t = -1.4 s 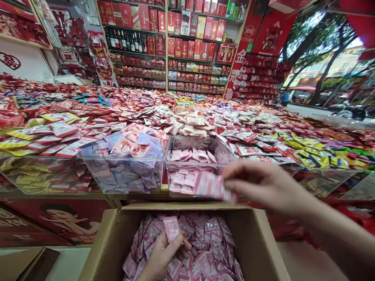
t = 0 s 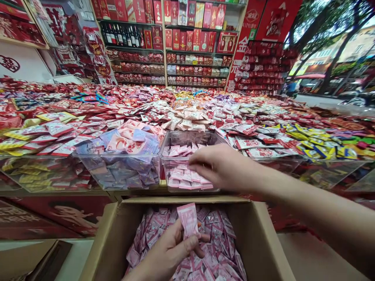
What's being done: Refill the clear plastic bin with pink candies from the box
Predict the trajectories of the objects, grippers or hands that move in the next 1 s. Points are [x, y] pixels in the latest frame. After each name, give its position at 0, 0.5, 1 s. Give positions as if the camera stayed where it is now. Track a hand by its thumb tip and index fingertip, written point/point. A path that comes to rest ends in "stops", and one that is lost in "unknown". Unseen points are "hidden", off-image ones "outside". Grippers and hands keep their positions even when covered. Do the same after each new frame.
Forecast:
pink candy packet: [188, 220] [198, 210] [206, 135]
left hand: [199, 237]/[204, 233] [193, 213]/[195, 185] [177, 157]/[181, 143]
right hand: [193, 168]/[189, 166] [216, 217]/[210, 214] [216, 138]/[219, 137]

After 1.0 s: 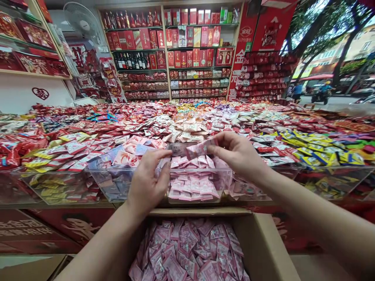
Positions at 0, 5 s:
left hand: [173, 170]/[175, 158] [170, 172]/[178, 168]
right hand: [207, 151]/[209, 150] [184, 186]/[186, 183]

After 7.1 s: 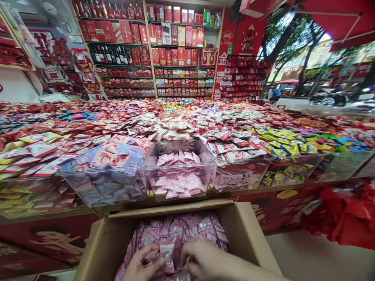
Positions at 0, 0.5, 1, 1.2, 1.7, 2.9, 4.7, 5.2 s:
handful of pink candy packets: [167, 254] [162, 242] [157, 241] [160, 240] [157, 245] [160, 243] hidden [155, 244]
pink candy packet: hidden [176, 245] [182, 242] [181, 250] [166, 268] hidden hidden hidden
left hand: [164, 257]/[166, 256] [166, 245]/[172, 242] [172, 248]/[172, 249] [172, 248]/[172, 245] [170, 252]/[171, 257] [168, 245]/[169, 243] unknown
right hand: [187, 268]/[180, 267] [180, 246]/[181, 236] [187, 238]/[193, 222] [188, 235]/[193, 225] [185, 263]/[175, 270] [190, 182]/[187, 176] unknown

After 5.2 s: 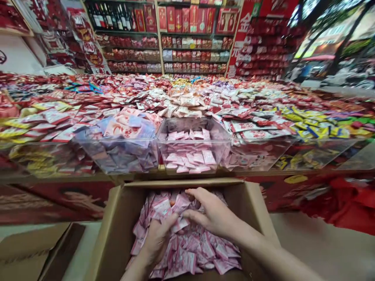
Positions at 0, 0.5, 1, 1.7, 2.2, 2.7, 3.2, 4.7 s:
handful of pink candy packets: [165, 209] [166, 216] [161, 213] [158, 211] [157, 214] [159, 222] [172, 223] [163, 218]
pink candy packet: [182, 205] [187, 219] [182, 218] [189, 141] [193, 159] hidden hidden hidden
pink candy packet: hidden hidden hidden hidden hidden [165, 216] [181, 207] [190, 138]
left hand: [179, 215]/[177, 202] [176, 212]/[179, 207] [178, 212]/[177, 212] [170, 209]/[163, 205] [171, 208]/[164, 206] [180, 217]/[181, 214] [180, 215]/[180, 214] [167, 211]/[170, 209]
right hand: [189, 210]/[185, 198] [197, 222]/[185, 216] [186, 226]/[186, 221] [193, 144]/[192, 141] [183, 159]/[188, 159] [173, 216]/[170, 202] [184, 205]/[187, 202] [190, 145]/[191, 145]

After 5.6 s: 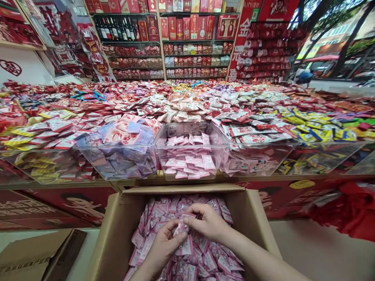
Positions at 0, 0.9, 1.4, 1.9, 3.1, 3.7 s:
pink candy packet: [182, 226] [207, 141] [199, 153] [202, 159] hidden hidden
pink candy packet: [185, 246] [173, 219] [173, 220] [173, 222] [184, 215] [183, 223]
left hand: [187, 229]/[186, 220] [172, 223]/[170, 209] [171, 222]/[171, 211] [171, 222]/[172, 211] [182, 220]/[175, 213] [178, 222]/[172, 207]
right hand: [186, 219]/[187, 221] [205, 141]/[203, 144] [203, 156]/[206, 157] [199, 164]/[202, 159] [192, 210]/[195, 214] [188, 224]/[187, 216]

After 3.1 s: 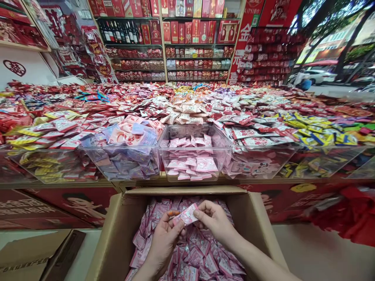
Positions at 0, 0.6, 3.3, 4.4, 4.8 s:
pink candy packet: [186, 216] [185, 225] [183, 238] [188, 221] [200, 107]
left hand: [185, 221]/[178, 214] [181, 223]/[175, 208] [186, 246]/[186, 242] [188, 230]/[190, 240] [183, 229]/[183, 231]
right hand: [195, 211]/[198, 216] [191, 225]/[190, 218] [198, 245]/[191, 245] [193, 215]/[191, 223] [204, 108]/[201, 113]

